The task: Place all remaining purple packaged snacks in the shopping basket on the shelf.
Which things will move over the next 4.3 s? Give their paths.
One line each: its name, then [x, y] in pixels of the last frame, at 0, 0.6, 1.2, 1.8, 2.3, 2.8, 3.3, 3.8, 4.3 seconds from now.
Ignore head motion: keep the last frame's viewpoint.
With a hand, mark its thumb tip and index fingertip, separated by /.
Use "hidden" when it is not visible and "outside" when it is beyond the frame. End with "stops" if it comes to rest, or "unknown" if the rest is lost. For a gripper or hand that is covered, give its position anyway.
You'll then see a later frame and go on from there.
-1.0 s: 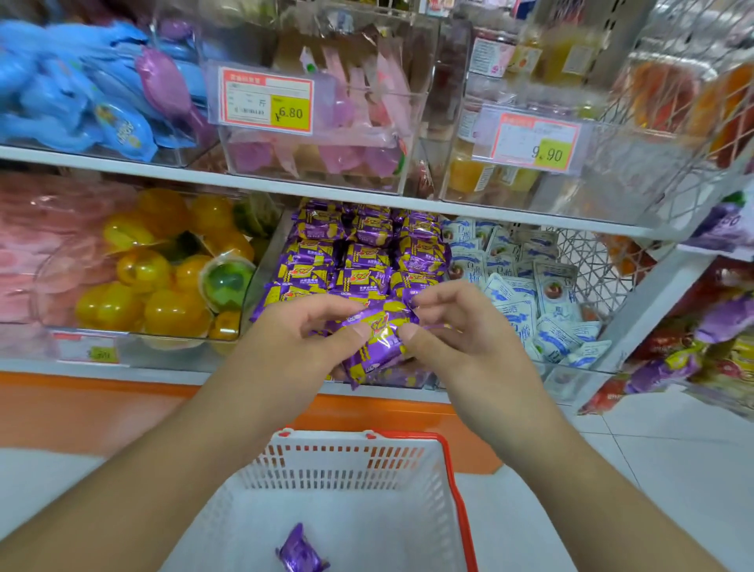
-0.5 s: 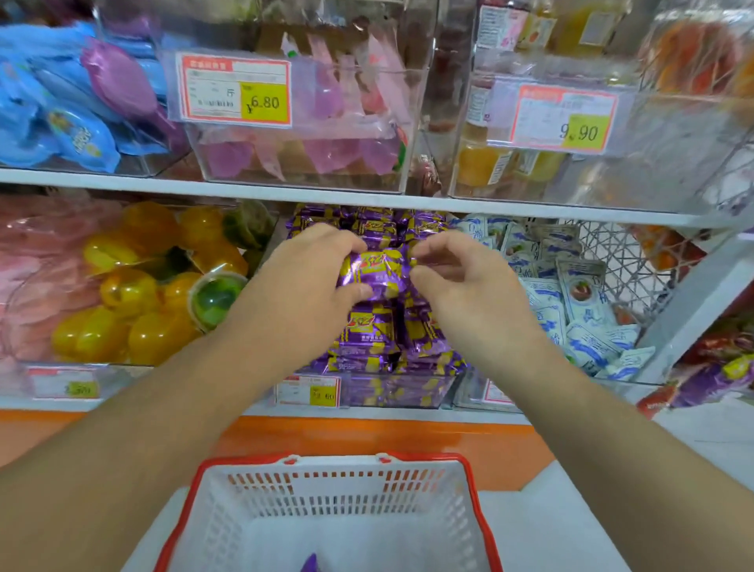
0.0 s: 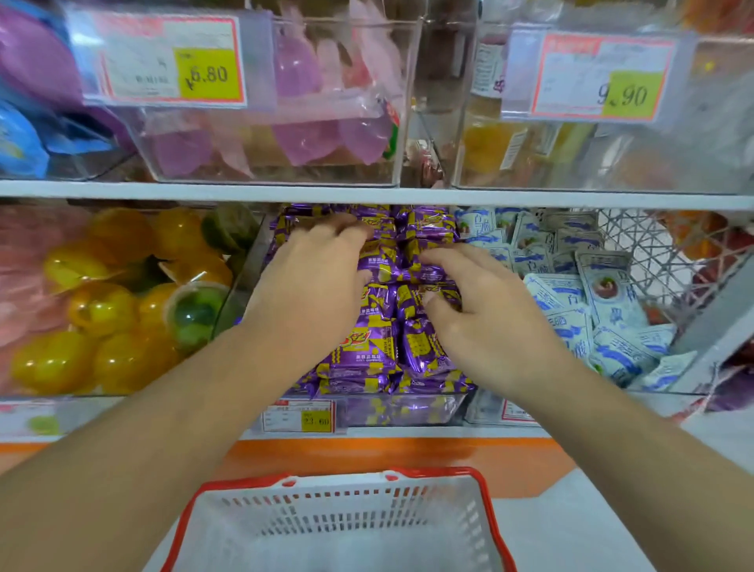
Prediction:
purple and yellow snack packet: outside outside outside outside outside outside [353, 560] [298, 396] [275, 264]
left hand: [368, 271]/[368, 233] [393, 286]/[385, 250] outside/[414, 543] outside outside [402, 501]/[419, 493] [365, 419]/[386, 401] [322, 405]/[326, 325] [280, 267]/[279, 232]
right hand: [428, 290]/[420, 255] [422, 299]/[416, 255] [474, 480]/[469, 489] outside/[498, 522] outside/[496, 521] [465, 534]/[439, 496] [373, 519]/[382, 425] [327, 399]/[340, 333] [358, 300]/[358, 253]

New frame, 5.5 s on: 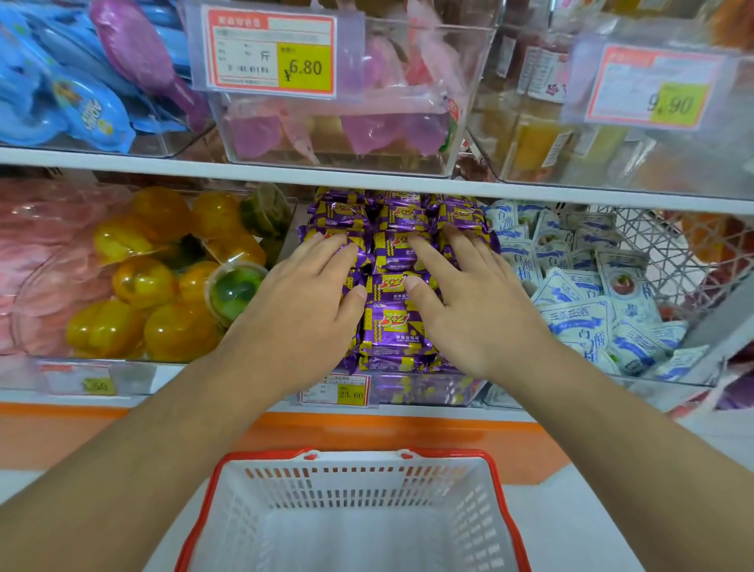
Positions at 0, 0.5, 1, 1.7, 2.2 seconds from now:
left hand: [361, 281]/[354, 236] [413, 361]/[425, 334] [426, 376]/[425, 332] [391, 379]/[366, 292] [392, 377]/[369, 282]
right hand: [414, 276]/[416, 232] [491, 360]/[472, 318] [468, 342]/[453, 314] [462, 342]/[470, 287] [464, 348]/[474, 286]

